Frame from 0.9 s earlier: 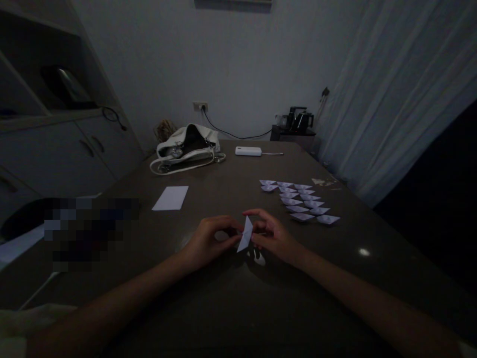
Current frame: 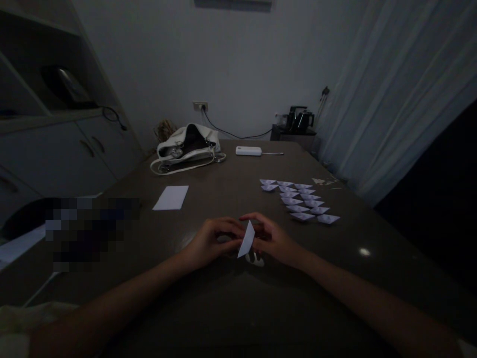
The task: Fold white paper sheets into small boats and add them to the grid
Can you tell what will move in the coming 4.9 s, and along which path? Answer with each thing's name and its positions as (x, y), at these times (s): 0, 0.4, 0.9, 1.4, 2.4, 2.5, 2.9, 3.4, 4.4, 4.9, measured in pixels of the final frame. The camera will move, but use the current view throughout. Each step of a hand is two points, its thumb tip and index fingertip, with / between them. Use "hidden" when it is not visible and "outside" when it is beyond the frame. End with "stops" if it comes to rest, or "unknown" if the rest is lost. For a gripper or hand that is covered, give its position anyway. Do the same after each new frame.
white paper boat: (247, 240) (246, 240) (245, 243) (245, 239) (246, 237) (246, 234) (249, 224) (247, 222) (244, 225) (245, 226)
left hand: (245, 242)/(249, 240) (246, 246)/(251, 240) (246, 248)/(251, 245) (243, 242)/(249, 241) (247, 243)/(251, 240) (246, 236)/(251, 236) (248, 240)/(247, 230) (232, 228)/(237, 228) stops
right hand: (246, 242)/(241, 221) (246, 244)/(241, 225) (244, 246)/(240, 227) (245, 242)/(240, 226) (245, 240)/(241, 228) (245, 236)/(242, 225) (247, 230)/(248, 224) (257, 218)/(255, 219) (256, 225)/(253, 224) (257, 225)/(255, 226)

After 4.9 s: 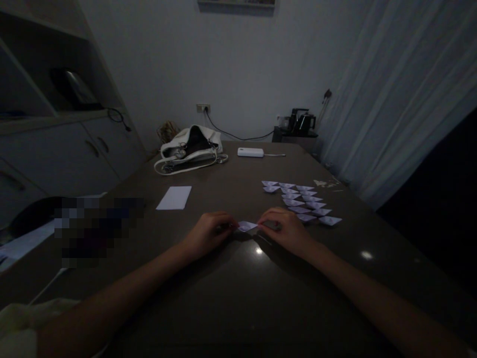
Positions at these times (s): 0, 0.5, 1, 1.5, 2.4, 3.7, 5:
white paper boat: (247, 227) (249, 220) (273, 192) (270, 196) (274, 198) (269, 195) (270, 196)
left hand: (232, 229)/(238, 231) (231, 223)/(239, 215) (228, 224)/(235, 221) stops
right hand: (259, 226)/(257, 227) (265, 219)/(263, 219) (286, 192)/(286, 192) (282, 191)/(281, 191) (282, 192)/(281, 192) (277, 190)/(277, 191) (278, 190)/(277, 190)

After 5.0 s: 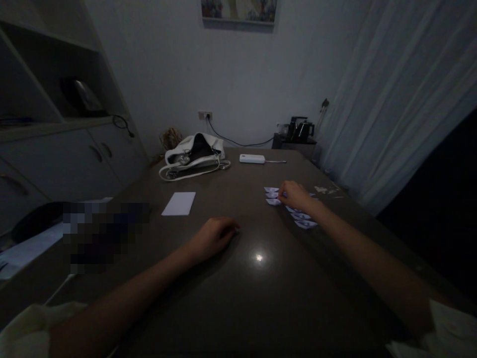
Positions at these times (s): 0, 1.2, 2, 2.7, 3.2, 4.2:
left hand: (233, 231)/(240, 231) (233, 232)/(240, 231) (234, 233)/(241, 232) (184, 213)/(185, 205) (183, 208)/(187, 206) (184, 208)/(192, 203)
right hand: (281, 196)/(280, 196) (280, 196)/(278, 195) (277, 197)/(273, 197) (250, 232)/(244, 231) stops

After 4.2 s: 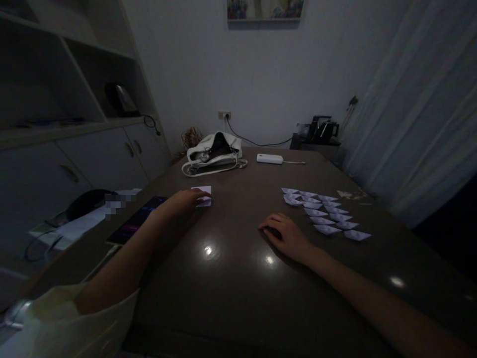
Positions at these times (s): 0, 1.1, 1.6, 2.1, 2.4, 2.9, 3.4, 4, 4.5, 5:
white paper sheet: (200, 196) (201, 196) (202, 196) (204, 197) (243, 214) (255, 222) (258, 235) (258, 241) stops
left hand: (204, 202)/(210, 198) (207, 204)/(207, 200) (204, 200)/(205, 199) (203, 196)/(208, 190) (237, 209)/(241, 208) (246, 215)/(246, 208) (246, 228)/(245, 226) (234, 234)/(248, 239) (244, 242)/(248, 241) (244, 242)/(248, 241)
right hand: (266, 230)/(259, 230) (266, 230)/(260, 229) (266, 230)/(259, 229) (266, 230)/(260, 230) (262, 229)/(261, 209) (264, 224)/(265, 225) (270, 228)/(269, 228) (273, 236)/(268, 238) stops

